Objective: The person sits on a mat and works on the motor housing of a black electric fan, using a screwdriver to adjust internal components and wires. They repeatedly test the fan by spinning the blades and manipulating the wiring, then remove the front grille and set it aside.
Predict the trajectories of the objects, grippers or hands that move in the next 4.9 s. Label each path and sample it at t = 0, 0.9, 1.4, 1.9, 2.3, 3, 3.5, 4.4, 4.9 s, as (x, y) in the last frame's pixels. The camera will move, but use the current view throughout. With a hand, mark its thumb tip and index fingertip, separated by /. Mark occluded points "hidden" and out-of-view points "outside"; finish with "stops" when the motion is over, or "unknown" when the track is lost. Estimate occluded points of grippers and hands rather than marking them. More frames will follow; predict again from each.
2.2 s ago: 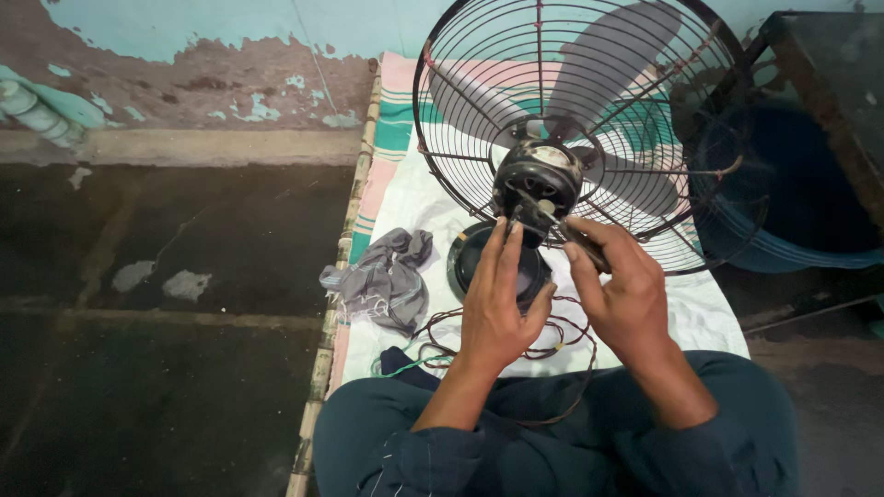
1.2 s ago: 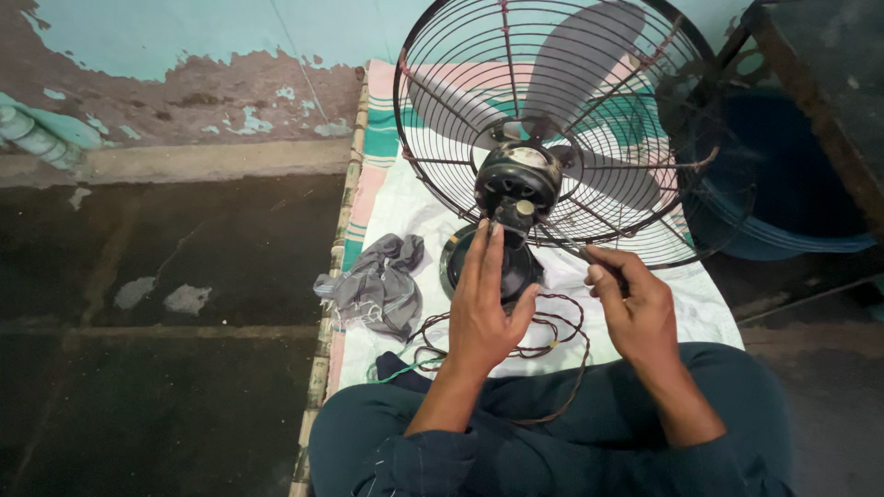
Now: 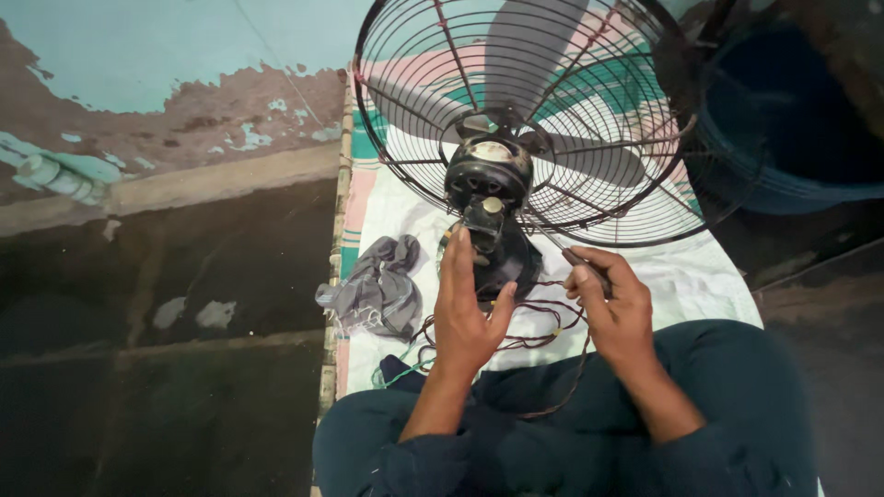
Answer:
dark-handled screwdriver: (572, 257) (548, 265) (563, 253) (588, 213) (592, 194) (585, 179) (581, 182) stops
left hand: (509, 285)/(461, 232) (486, 255)/(454, 220) (479, 249)/(442, 219) (477, 241)/(445, 211) (465, 243)/(433, 207) stops
right hand: (580, 272)/(575, 254) (553, 279)/(550, 259) (570, 259)/(566, 246) (587, 220)/(593, 205) (582, 200)/(597, 187) (595, 176)/(597, 171) (587, 185)/(591, 176) (570, 206)/(573, 186) (577, 188)/(585, 181)

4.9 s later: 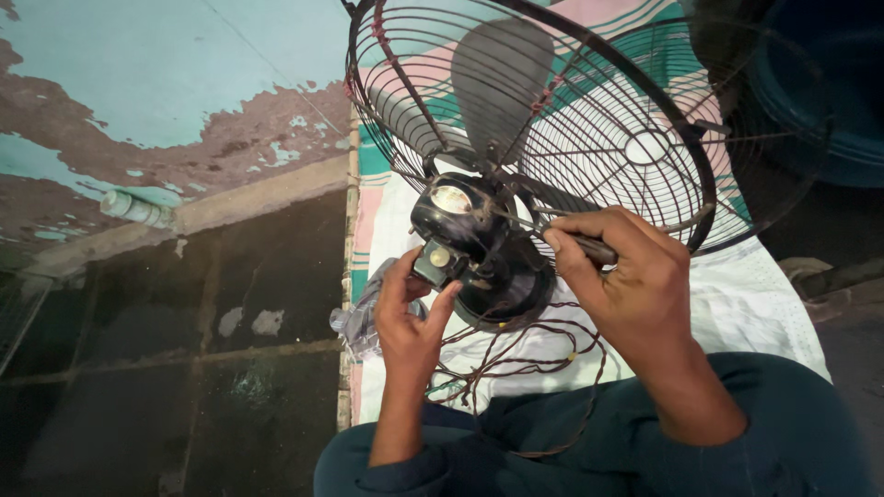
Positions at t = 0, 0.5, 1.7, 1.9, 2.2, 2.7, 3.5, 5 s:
black electric table fan: (463, 210) (461, 210) (455, 205) (455, 207) (444, 204) (449, 209) stops
dark-handled screwdriver: (552, 235) (556, 230) (581, 256) (556, 270) (523, 276) (528, 281) (523, 287) (560, 297)
left hand: (457, 286)/(423, 249) (459, 286)/(423, 249) (475, 280)/(427, 264) (472, 280)/(425, 265) (455, 277)/(415, 261) (452, 284)/(413, 261) (450, 281)/(416, 261) (469, 265)/(426, 256)
right hand: (550, 235)/(561, 225) (553, 233)/(560, 223) (597, 266)/(590, 256) (554, 277)/(551, 260) (526, 287)/(527, 271) (528, 290)/(531, 276) (530, 291)/(528, 286) (566, 301)/(567, 293)

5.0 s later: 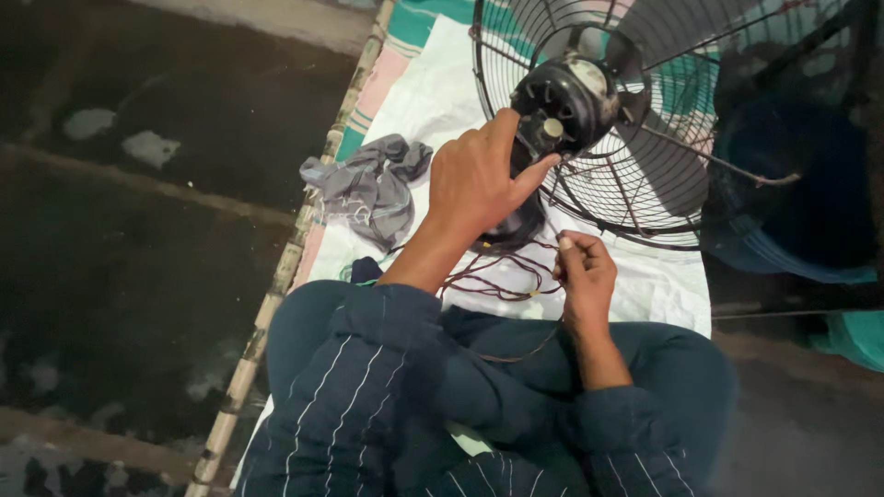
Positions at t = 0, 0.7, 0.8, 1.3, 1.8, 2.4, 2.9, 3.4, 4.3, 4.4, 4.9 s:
black electric table fan: (569, 99) (574, 101) (574, 100) (575, 102) (576, 102) (575, 100) (581, 97) (592, 95) (603, 104) (601, 107) (596, 102)
dark-handled screwdriver: (558, 239) (559, 227) (559, 226) (566, 225) (564, 226) (567, 231) (590, 213) (592, 211) (590, 207) (589, 207) (580, 208)
left hand: (553, 161)/(509, 131) (556, 160)/(517, 126) (557, 160)/(518, 124) (552, 166)/(519, 125) (555, 172)/(522, 124) (556, 175)/(527, 132) (550, 174)/(524, 120) (542, 186)/(536, 117) (548, 191)/(547, 138) (550, 188)/(544, 143) (553, 180)/(549, 138)
right hand: (565, 243)/(564, 238) (563, 230)/(561, 227) (564, 230)/(562, 228) (569, 229)/(567, 226) (570, 229)/(565, 228) (557, 232)/(566, 227) (595, 223)/(598, 217) (594, 216)/(594, 207) (589, 213)/(588, 208) (588, 214)/(587, 209) (577, 211)/(583, 202)

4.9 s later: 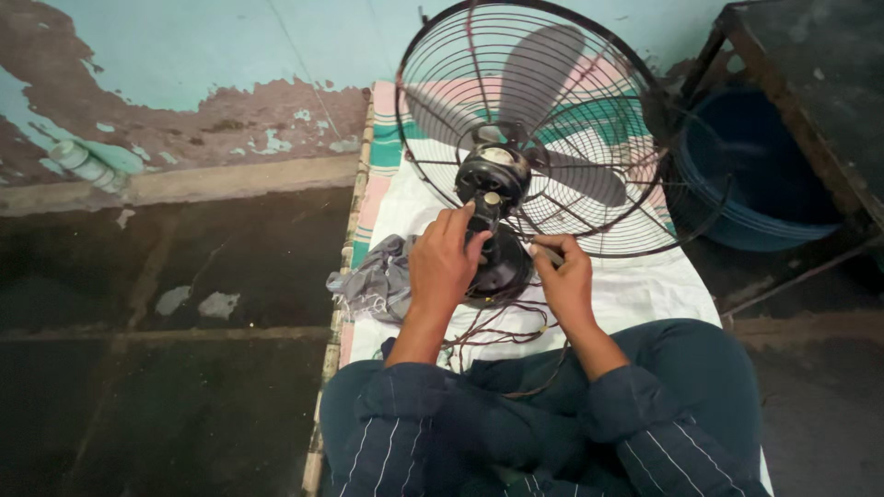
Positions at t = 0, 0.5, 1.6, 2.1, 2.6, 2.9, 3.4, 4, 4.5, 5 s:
dark-handled screwdriver: (536, 247) (531, 228) (534, 244) (549, 252) (558, 273) (556, 274) (556, 272) (558, 271) (557, 273) (564, 255)
left hand: (488, 233)/(471, 205) (489, 233)/(470, 207) (486, 247)/(465, 243) (488, 251)/(480, 255) (465, 230)/(458, 226) (476, 242)/(471, 241) (525, 254)/(515, 243) (528, 257)/(518, 221) (482, 255)/(462, 223) (483, 240)/(467, 208)
right hand: (533, 250)/(537, 241) (533, 240)/(534, 224) (528, 254)/(529, 237) (548, 262)/(551, 247) (556, 284)/(558, 270) (554, 284)/(555, 271) (554, 282)/(555, 270) (555, 280)/(556, 270) (560, 282)/(556, 272) (560, 267)/(561, 257)

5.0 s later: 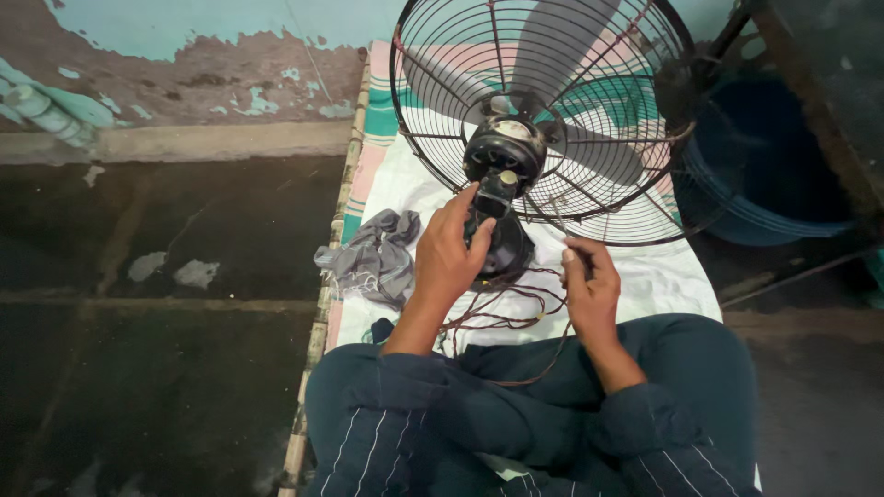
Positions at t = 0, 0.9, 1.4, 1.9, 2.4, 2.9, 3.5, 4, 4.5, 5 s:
dark-handled screwdriver: (570, 243) (557, 165) (571, 265) (536, 247) (537, 253) (551, 252) (556, 264) (554, 279) (552, 275) (553, 252)
left hand: (490, 224)/(474, 188) (510, 230)/(505, 193) (464, 218)/(452, 201) (470, 227)/(454, 195) (478, 228)/(472, 225) (490, 235)/(486, 223) (489, 240)/(470, 216) (497, 234)/(484, 221) stops
right hand: (566, 256)/(567, 245) (554, 171)/(548, 139) (567, 258)/(568, 255) (534, 256)/(535, 242) (540, 260)/(542, 246) (555, 260)/(555, 244) (560, 274)/(560, 261) (558, 290)/(557, 278) (557, 284)/(555, 271) (556, 262)/(553, 250)

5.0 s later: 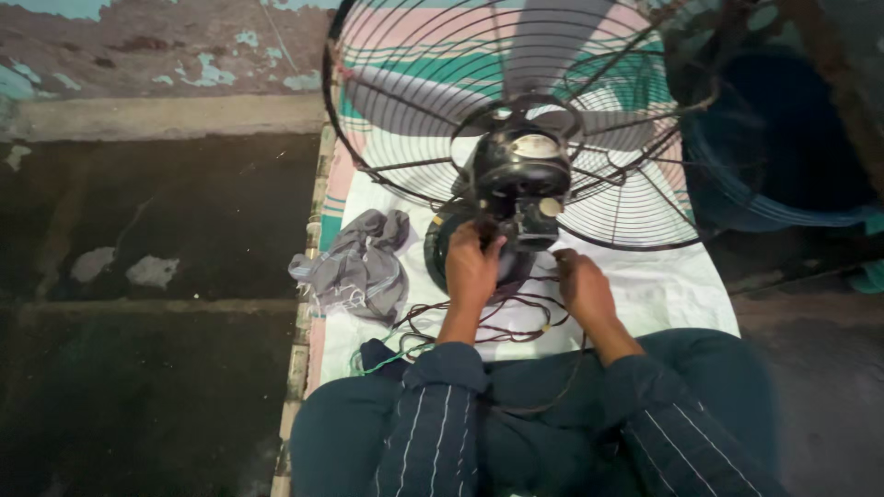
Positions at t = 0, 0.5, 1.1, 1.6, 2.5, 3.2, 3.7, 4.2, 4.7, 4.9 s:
black electric table fan: (521, 162) (520, 160) (527, 156) (532, 151) (532, 159) (536, 159) (537, 154) (531, 155) stops
dark-handled screwdriver: (559, 258) (560, 264) (553, 277) (547, 267) (548, 272) (547, 287) stops
left hand: (503, 240)/(485, 228) (501, 242)/(482, 225) (487, 251)/(475, 224) (485, 258)/(477, 235) (475, 202)/(473, 203) (480, 200)/(484, 207) (496, 265)/(464, 252) (497, 253)/(476, 260) (495, 259)/(467, 248) (489, 251)/(475, 255)
right hand: (563, 269)/(559, 255) (564, 267)/(562, 260) (550, 285)/(555, 273) (547, 273)/(550, 266) (549, 279)/(553, 272) (552, 292)/(547, 283) (553, 296)/(549, 287) (553, 295)/(548, 287) (551, 295)/(546, 287) (560, 292)/(551, 288)

